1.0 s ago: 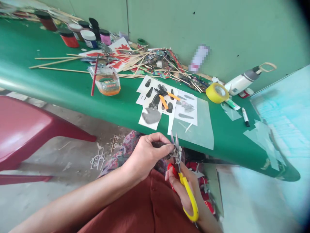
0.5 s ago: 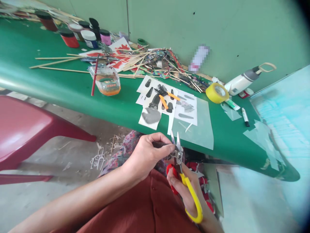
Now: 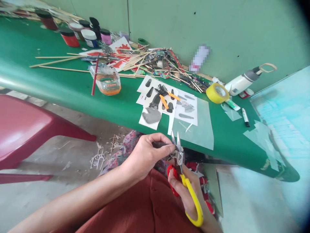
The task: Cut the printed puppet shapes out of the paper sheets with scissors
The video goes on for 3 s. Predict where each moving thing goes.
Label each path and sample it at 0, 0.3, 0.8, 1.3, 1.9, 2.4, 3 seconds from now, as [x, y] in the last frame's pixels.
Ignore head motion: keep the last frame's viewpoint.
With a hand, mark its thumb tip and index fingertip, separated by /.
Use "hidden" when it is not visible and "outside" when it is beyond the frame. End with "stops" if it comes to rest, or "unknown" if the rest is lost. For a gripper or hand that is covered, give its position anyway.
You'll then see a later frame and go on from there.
yellow and red handled scissors: [183, 177] [183, 178] [182, 176] [184, 178] [186, 178] [188, 177] [190, 174]
left hand: [178, 145]/[171, 150] [178, 147]/[171, 150] [179, 147]/[173, 151] [178, 149]/[172, 153] [174, 150]/[169, 152] stops
right hand: [170, 176]/[170, 179] [173, 178]/[172, 180] [169, 176]/[170, 177] [175, 182]/[174, 181] [181, 183]/[173, 174] unknown

